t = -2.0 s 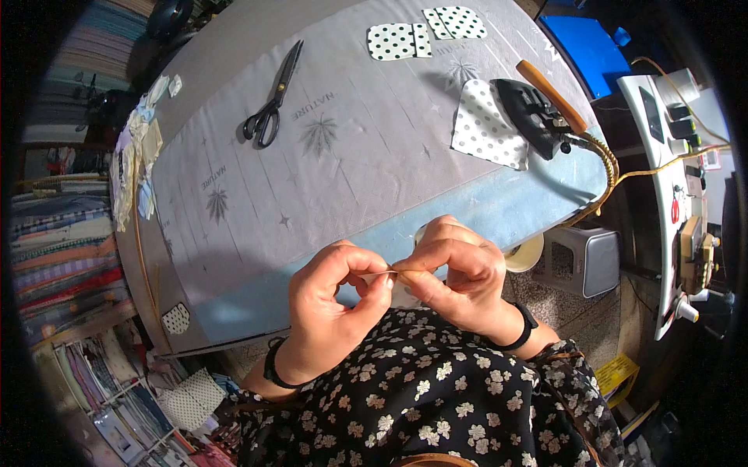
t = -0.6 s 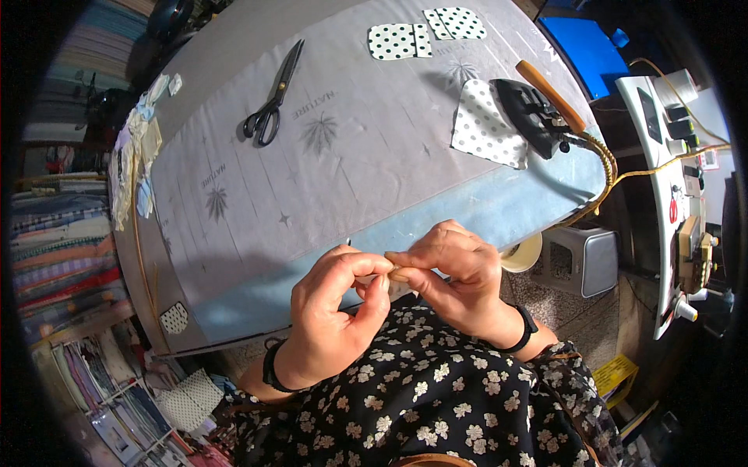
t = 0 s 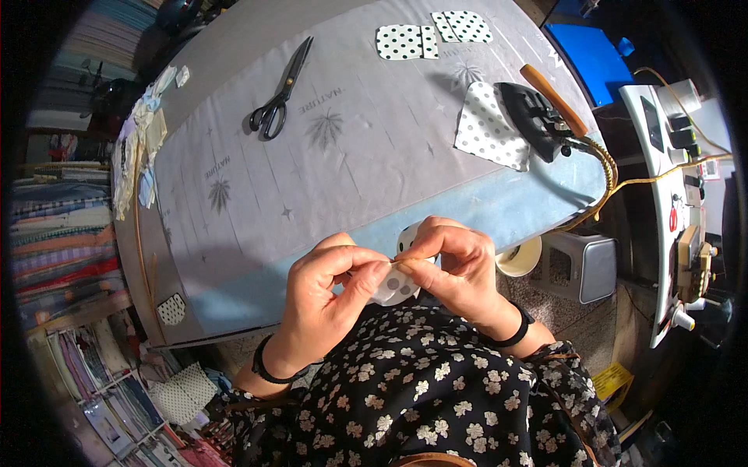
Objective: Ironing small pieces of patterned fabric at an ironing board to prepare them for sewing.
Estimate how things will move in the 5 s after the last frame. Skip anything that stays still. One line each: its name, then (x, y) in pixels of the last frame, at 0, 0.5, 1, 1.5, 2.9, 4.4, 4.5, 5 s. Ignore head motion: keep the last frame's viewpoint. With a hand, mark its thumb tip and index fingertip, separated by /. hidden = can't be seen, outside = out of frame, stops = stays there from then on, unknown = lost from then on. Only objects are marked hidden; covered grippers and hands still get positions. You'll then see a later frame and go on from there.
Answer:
white pocket piece with black polka dots and dark trim: (395, 286) (409, 288) (411, 292) (406, 294) (398, 283) (387, 289) (389, 289) (403, 278)
left hand: (382, 268)/(382, 269) (396, 273)/(397, 267) (398, 273)/(395, 268) (388, 272)/(387, 265) (383, 262)/(378, 257) (378, 249)/(382, 244) (379, 249)/(383, 244) (388, 253)/(385, 248)
right hand: (405, 266)/(404, 263) (405, 271)/(410, 261) (410, 270)/(413, 260) (409, 272)/(411, 260) (401, 265)/(399, 255) (412, 246)/(403, 245) (412, 245)/(403, 244) (406, 257)/(406, 246)

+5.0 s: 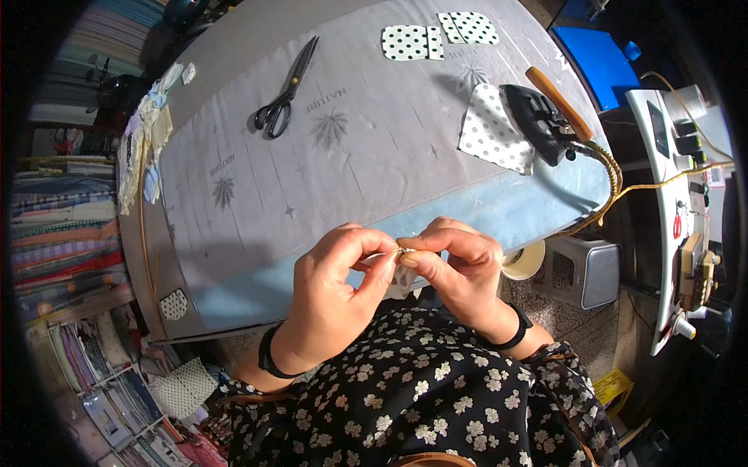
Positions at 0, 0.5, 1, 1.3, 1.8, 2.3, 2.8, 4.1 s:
white pocket piece with black polka dots and dark trim: (401, 280) (392, 292) (398, 275) (400, 276) (402, 282) (411, 264) (399, 276) (395, 283)
left hand: (387, 255)/(384, 249) (382, 258)/(389, 255) (383, 256)/(382, 250) (384, 268)/(385, 252) (389, 261)/(387, 252) (390, 270)/(405, 245) (385, 251)/(390, 257) (382, 271)/(381, 263)
right hand: (405, 259)/(405, 248) (408, 249)/(408, 249) (401, 257)/(403, 249) (403, 250)/(405, 244) (411, 259)/(410, 254) (417, 246)/(420, 239) (410, 250)/(406, 249) (396, 271)/(394, 254)

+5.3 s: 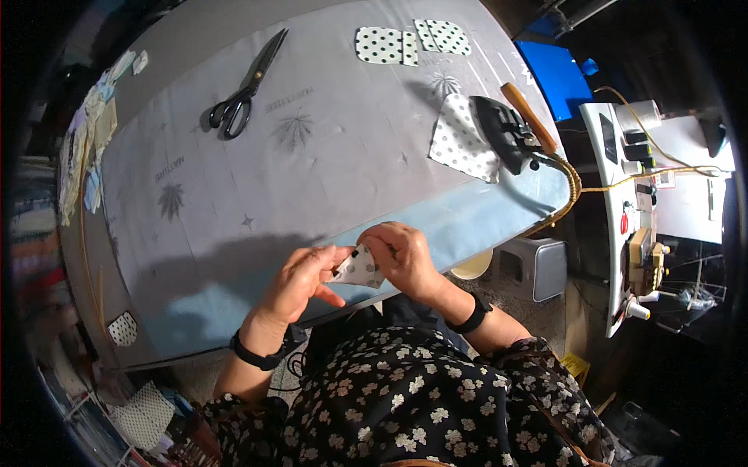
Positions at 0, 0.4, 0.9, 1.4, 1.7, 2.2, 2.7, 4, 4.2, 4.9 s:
white pocket piece with black polka dots and dark trim: (360, 269) (359, 265) (365, 254) (359, 170) (325, 155) stops
black steam iron with wooden handle: (510, 131) (510, 131) (510, 131) (510, 131) (510, 131) (510, 131) (510, 131) (469, 133) (381, 148) (340, 185)
left hand: (327, 249)/(351, 250) (340, 240)/(351, 250) (349, 237)/(354, 234) (340, 195)/(347, 189) (276, 192)/(292, 183) (363, 237)/(351, 190) (333, 218)/(340, 200) (337, 244)/(317, 209) (345, 244)/(334, 204) (313, 242)/(298, 219)
right hand: (369, 243)/(364, 241) (368, 231)/(366, 233) (367, 235)/(362, 227) (375, 175)/(375, 177) (412, 186)/(409, 196) (362, 213)/(351, 188) (399, 219)/(387, 192) (485, 123)/(483, 107) (397, 135)/(396, 119) (350, 188)/(344, 174)

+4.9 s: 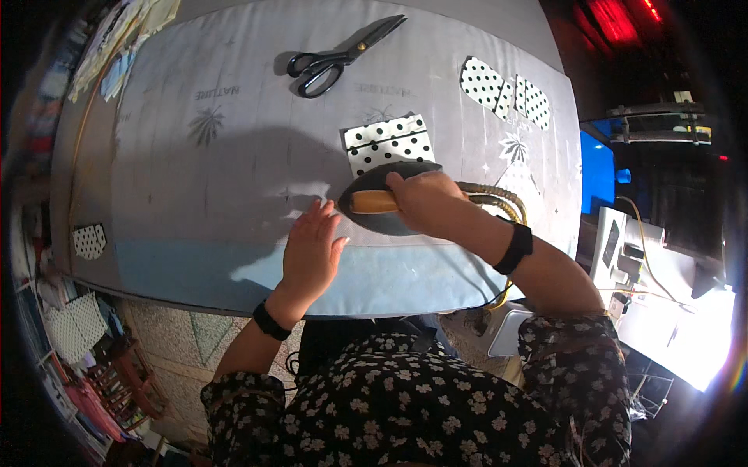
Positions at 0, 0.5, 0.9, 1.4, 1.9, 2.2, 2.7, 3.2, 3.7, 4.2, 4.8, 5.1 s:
white pocket piece with black polka dots and dark trim: (389, 154) (389, 154) (395, 165) (392, 160) (394, 161) (386, 164) (394, 170) (384, 168) (386, 168) (395, 162) stops
black steam iron with wooden handle: (395, 198) (402, 237) (415, 243) (373, 221) (420, 232) (436, 211) (434, 200) (439, 212) stops
left hand: (343, 240)/(339, 213) (339, 175)/(350, 141) (348, 170)/(362, 140) (340, 149)/(354, 124) (355, 200)/(363, 156) (366, 218)/(363, 167) (380, 159)/(390, 130) (404, 131)/(401, 116) (403, 137)/(402, 131) (406, 132)/(406, 128) stops
right hand: (403, 205)/(402, 189) (406, 248)/(407, 238) (421, 247)/(427, 221) (377, 229)/(380, 200) (433, 236)/(441, 213) (449, 206)/(459, 197) (449, 198)/(461, 187) (434, 222)/(456, 198) (433, 145)/(425, 136) (417, 144)/(415, 142) (416, 138)/(415, 137) (417, 138)/(416, 138)

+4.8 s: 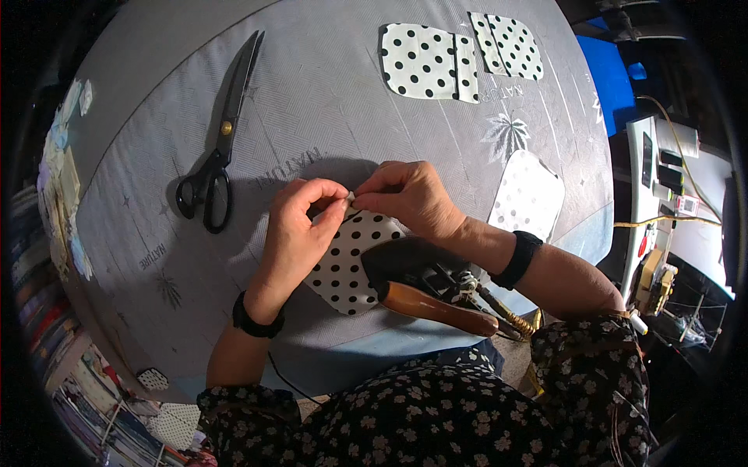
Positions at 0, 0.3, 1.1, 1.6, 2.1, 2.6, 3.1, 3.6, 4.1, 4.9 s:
white pocket piece with black polka dots and dark trim: (347, 255) (348, 254) (353, 248) (331, 256) (344, 259) (342, 254) (349, 253) (332, 248) stops
black steam iron with wooden handle: (425, 284) (425, 284) (422, 278) (396, 241) (385, 203) (407, 230) (443, 316) (333, 258) (373, 320) (370, 275)
left hand: (344, 201)/(341, 195) (346, 198)/(343, 192) (341, 176)/(333, 178) (250, 239)/(242, 230) (363, 301)/(301, 241) (357, 297)/(295, 238) (351, 293)/(293, 235) (279, 299)/(236, 281) (288, 309)/(247, 291) (335, 335)/(307, 320)
right hand: (361, 203)/(361, 198) (361, 203)/(361, 199) (422, 312)/(438, 253) (411, 249)/(427, 203) (385, 193)/(405, 179) (410, 223)/(429, 205) (447, 323)/(455, 296) (327, 253)/(344, 223) (372, 322)/(375, 311) (375, 280)/(363, 258)

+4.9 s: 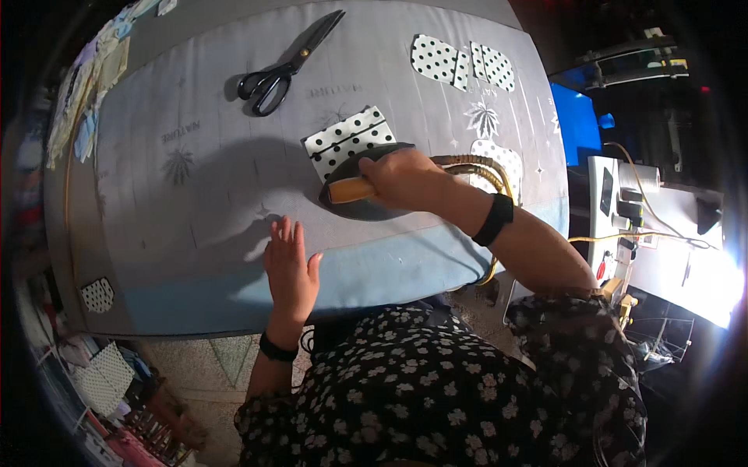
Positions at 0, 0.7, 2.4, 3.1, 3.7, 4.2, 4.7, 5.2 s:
inside-out white polka-dot pocket piece: (497, 170) (497, 170) (301, 287) (314, 279) (308, 288) (305, 299) (295, 313) (292, 321)
left hand: (318, 256)/(301, 225) (362, 278)/(357, 250) (283, 262)/(272, 245) (297, 238)/(297, 228) (332, 233)/(329, 246) (309, 285)/(308, 299) (289, 308)/(289, 307) (279, 320)/(287, 318)
right hand: (375, 187)/(369, 168) (525, 140)/(524, 145) (332, 276)/(332, 262) (342, 263)/(340, 252) (340, 262)/(340, 260) (318, 306)/(311, 293) (310, 321)/(304, 312) (308, 324)/(303, 317)

